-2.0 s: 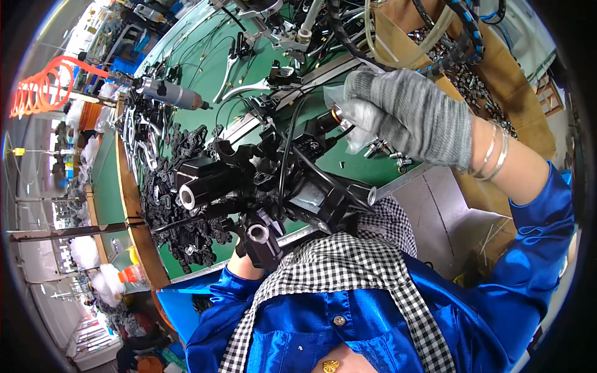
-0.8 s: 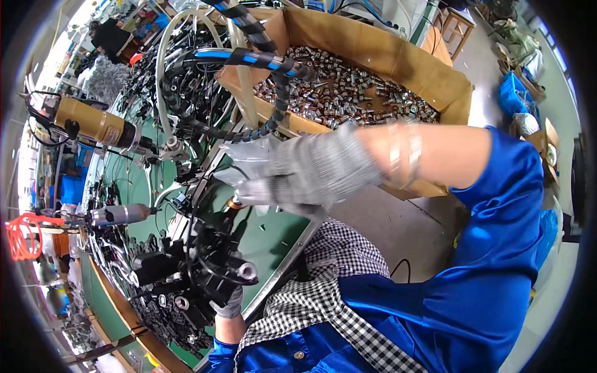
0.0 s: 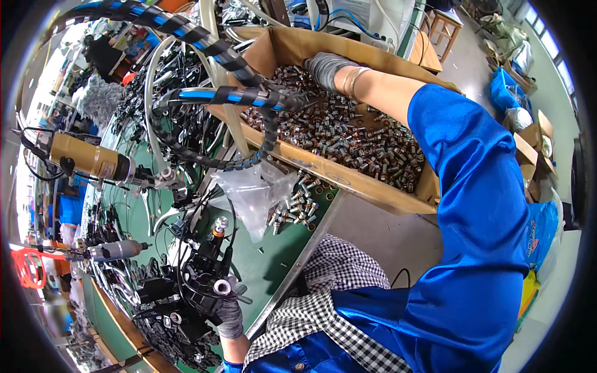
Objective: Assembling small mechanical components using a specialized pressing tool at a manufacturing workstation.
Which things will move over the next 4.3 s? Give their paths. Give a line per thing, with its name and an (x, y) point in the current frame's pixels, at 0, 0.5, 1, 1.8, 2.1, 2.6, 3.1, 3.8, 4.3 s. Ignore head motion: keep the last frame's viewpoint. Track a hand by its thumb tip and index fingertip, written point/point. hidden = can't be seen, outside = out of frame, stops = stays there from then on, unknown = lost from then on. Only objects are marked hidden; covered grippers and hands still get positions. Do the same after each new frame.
bunch of black brake lever assemblies: (191, 289) (201, 294) (213, 261) (206, 262) (206, 262) (210, 259) (205, 267) stops
silver bolt with copper washers: (220, 227) (231, 227) (234, 196) (222, 206) (223, 208) (222, 208) (221, 207) (219, 205) (226, 202)
silver bolt with copper washers: hidden hidden hidden (203, 254) (200, 253) (203, 244) (207, 240) (230, 241) (252, 225)
left hand: (228, 281)/(211, 271) (238, 287)/(219, 277) (239, 270)/(220, 260) (236, 276)/(213, 268) (234, 277)/(212, 268) (239, 276)/(217, 265) (225, 276)/(193, 269) (226, 275)/(198, 269) (230, 272)/(218, 264)
right hand: (315, 68)/(308, 67) (298, 73)/(299, 71) (342, 27)/(336, 26) (219, 257)/(198, 249) (213, 248)/(191, 245) (211, 249)/(198, 235) (196, 248)/(202, 220) (234, 246)/(246, 228) (338, 89)/(338, 86)

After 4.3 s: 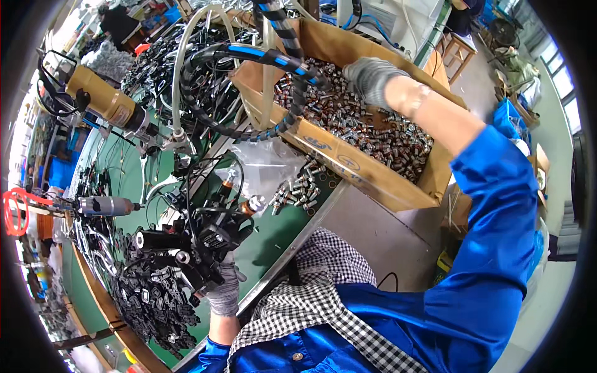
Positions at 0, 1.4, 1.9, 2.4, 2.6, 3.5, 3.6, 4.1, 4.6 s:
bunch of black brake lever assemblies: (201, 242) (214, 229) (219, 240) (223, 241) (225, 237) (197, 250) (195, 250) (199, 252) (205, 251)
silver bolt with copper washers: (230, 177) hidden hidden hidden hidden (229, 190) (230, 189) (233, 191) (237, 192)
silver bolt with copper washers: (254, 204) (288, 175) hidden hidden hidden (243, 214) (241, 221) (247, 226) (252, 223)
silver bolt with copper washers: hidden (352, 98) (189, 256) (199, 249) (203, 246) (170, 249) (167, 254) (172, 257) (177, 253)
left hand: (224, 250)/(212, 240) (236, 249)/(219, 233) (250, 262)/(229, 244) (247, 261)/(226, 245) (247, 260)/(230, 244) (223, 259)/(198, 245) (222, 256)/(196, 242) (223, 259)/(199, 246) (230, 261)/(201, 247)
right hand: (357, 86)/(357, 83) (385, 100)/(358, 79) (203, 257)/(181, 248) (204, 241)/(201, 222) (208, 245)/(195, 229) (385, 84)/(391, 76) (393, 95)/(391, 93) (381, 108)/(374, 107) (382, 103)/(382, 99)

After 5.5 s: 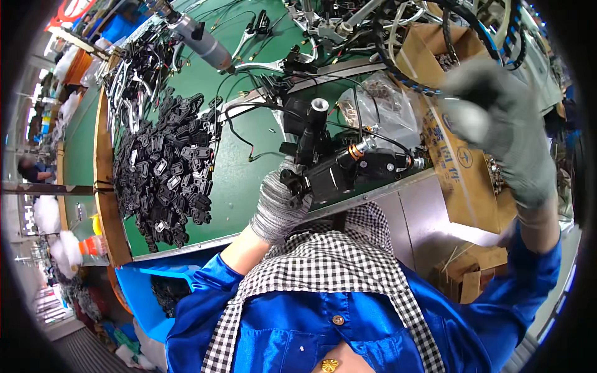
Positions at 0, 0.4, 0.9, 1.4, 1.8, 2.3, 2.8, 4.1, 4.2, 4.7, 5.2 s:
bunch of black brake lever assemblies: (331, 157) (348, 172) (353, 177) (356, 178) (353, 173) (302, 154) (98, 104) (165, 40) (144, 63) stops
silver bolt with copper washers: (416, 162) (424, 187) (425, 196) (425, 198) (424, 194) (414, 168) hidden hidden hidden hidden hidden
silver bolt with copper washers: (362, 147) (383, 170) (389, 174) (392, 176) (390, 171) (318, 136) hidden hidden hidden hidden hidden
silver bolt with copper washers: hidden (354, 109) (362, 122) (369, 126) (308, 96) (266, 80) hidden hidden hidden hidden hidden
brake lever with silver handle: hidden (287, 113) (287, 113) (287, 113) (287, 113) (287, 113) (287, 113) (287, 113) (287, 113) (283, 105) (316, 148)
brake lever with silver handle: hidden hidden hidden hidden hidden hidden (184, 46) (184, 46) (188, 46) (210, 48) (279, 138)
left hand: (309, 190)/(305, 170) (319, 197)/(318, 179) (327, 195)/(324, 179) (332, 200)/(326, 174) (331, 202)/(321, 171) (307, 193)/(299, 163) (108, 127)/(114, 113) (168, 35)/(164, 32) (214, 46)/(208, 39) (213, 63)/(211, 66) (284, 167)/(285, 162)
right hand: (452, 108)/(448, 90) (357, 121)/(340, 98) (371, 137)/(359, 113) (371, 121)/(367, 103) (364, 119)/(377, 107) (425, 58)/(409, 33) (392, 216)/(394, 209) (332, 184)/(341, 184) (328, 184)/(337, 181) (288, 128)/(291, 92) (326, 178)/(318, 158)

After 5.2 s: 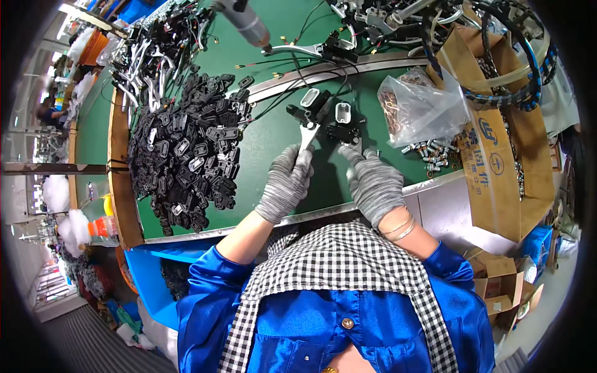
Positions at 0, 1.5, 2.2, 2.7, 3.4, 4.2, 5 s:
brake lever with silver handle: (347, 138) (339, 160) (340, 154) stops
brake lever with silver handle: (309, 126) (335, 115) (341, 118) stops
brake lever with silver handle: (319, 50) (296, 113) (304, 114) (309, 114) (309, 114) (309, 114) (309, 98)
black reservoir cover: hidden hidden hidden (181, 123) (276, 122) (353, 114) (317, 85)
left hand: (315, 156)/(314, 151) (290, 132)/(286, 126) (319, 175)/(303, 142) (191, 124)/(179, 119) (294, 131)/(278, 106) (338, 118)/(340, 109) (314, 100)/(301, 83)
right hand: (356, 170)/(349, 148) (336, 139)/(347, 111) (263, 110)/(253, 88) (250, 113)/(246, 105) (295, 102)/(290, 101) (364, 107)/(359, 102) (320, 79)/(322, 73)

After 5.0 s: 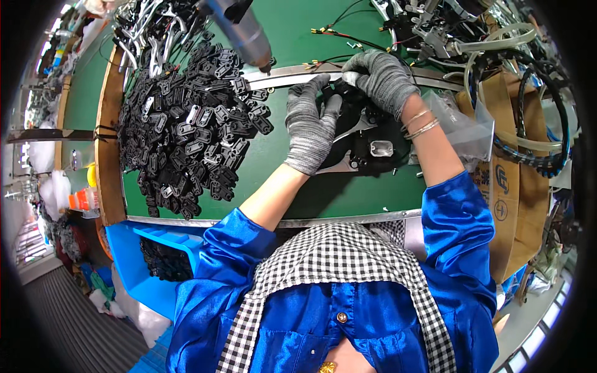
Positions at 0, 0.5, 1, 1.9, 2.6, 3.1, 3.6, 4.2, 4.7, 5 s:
brake lever with silver handle: (328, 95) (319, 116) (308, 140) (308, 140) (308, 140) (333, 103) (331, 106) (329, 107) (327, 108) (310, 112)
black reservoir cover: hidden hidden hidden (338, 104) (364, 117) (387, 98) (388, 97) (389, 99) (388, 99) hidden
left hand: (334, 99)/(324, 78) (305, 134)/(297, 121) (201, 115)/(189, 111) (330, 112)/(329, 100) (355, 116)/(359, 104) (344, 131)/(347, 117) (339, 138)/(344, 124) (341, 139)/(343, 125) (339, 144)/(342, 123) (329, 151)/(330, 134)
right hand: (347, 79)/(348, 72) (285, 99)/(284, 87) (267, 108)/(264, 97) (351, 104)/(350, 96) (375, 114)/(371, 102) (393, 90)/(395, 85) (394, 95)/(394, 85) (392, 107)/(389, 90) (396, 112)/(392, 96) (344, 103)/(341, 88)

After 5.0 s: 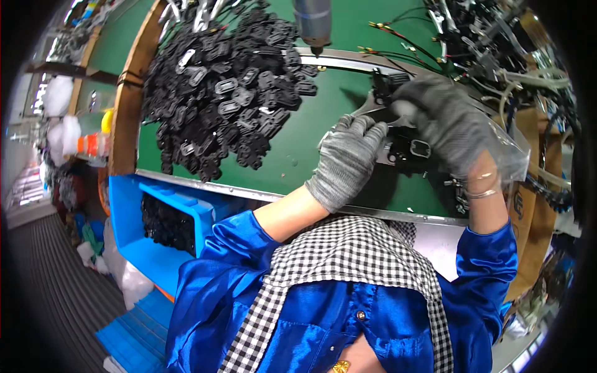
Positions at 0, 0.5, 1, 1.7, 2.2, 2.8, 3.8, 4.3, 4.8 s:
brake lever with silver handle: (394, 155) (394, 155) (394, 155) (394, 155) (394, 155) (394, 155) (397, 161) (408, 148) (410, 145)
brake lever with silver handle: (375, 98) (388, 99) stops
black reservoir cover: hidden hidden (285, 75) (402, 119) (402, 131) (416, 171) hidden hidden (422, 142)
gold pneumatic screw-driving tool: hidden hidden hidden hidden hidden hidden (544, 52) (505, 93) (483, 104)
left hand: (375, 142)/(380, 126) (233, 77)/(222, 66) (280, 74)/(277, 60) (396, 128)/(392, 106) (391, 133)/(393, 119) (404, 171)/(404, 154) (420, 160)/(421, 139) (423, 156)/(420, 132) (419, 155)/(412, 131)
right hand: (405, 100)/(403, 84) (325, 83)/(315, 76) (348, 102)/(344, 94) (417, 124)/(413, 113) (418, 134)/(416, 123) (430, 175)/(434, 165) unknown

